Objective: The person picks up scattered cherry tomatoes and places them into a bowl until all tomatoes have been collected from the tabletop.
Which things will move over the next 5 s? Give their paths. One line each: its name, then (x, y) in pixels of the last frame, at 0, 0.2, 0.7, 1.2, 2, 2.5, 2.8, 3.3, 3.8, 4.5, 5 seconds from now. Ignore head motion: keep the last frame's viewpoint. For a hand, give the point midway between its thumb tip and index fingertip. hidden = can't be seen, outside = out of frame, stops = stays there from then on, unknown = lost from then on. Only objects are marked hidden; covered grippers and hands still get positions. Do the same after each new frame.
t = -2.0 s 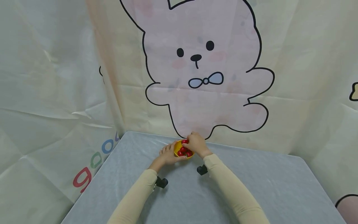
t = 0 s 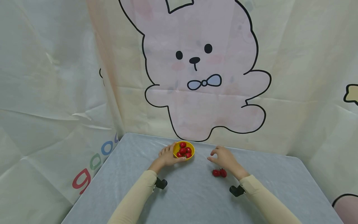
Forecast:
red cherry tomato: (216, 173) (216, 173) (216, 171) (216, 172) (207, 160) (198, 149) (191, 146) (183, 144) (181, 144) (178, 149) (177, 149)
right hand: (212, 159) (215, 164) (218, 175) (219, 177) (209, 164) (199, 153) (192, 148) (182, 146) (180, 146) (179, 145) (185, 145)

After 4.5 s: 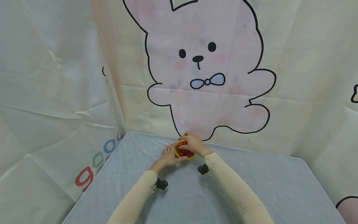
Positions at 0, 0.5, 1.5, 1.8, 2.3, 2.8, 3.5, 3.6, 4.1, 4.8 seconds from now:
red cherry tomato with stem: (226, 173) (226, 173) (226, 173) (226, 173) (226, 173) (226, 172) (226, 172) (226, 172) (226, 170) (217, 166)
right hand: (181, 144) (188, 144) (210, 150) (215, 155) (223, 163) (228, 172) (229, 174) (229, 174) (229, 173) (219, 168)

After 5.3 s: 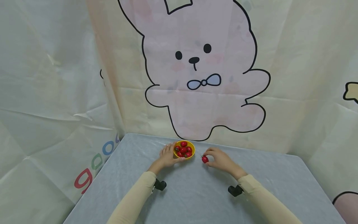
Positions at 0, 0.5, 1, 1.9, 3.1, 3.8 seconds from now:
red cherry tomato with stem: (205, 159) (194, 154) (188, 150) (184, 150) stops
right hand: (207, 161) (196, 155) (186, 152) (182, 153) (182, 154) (194, 150)

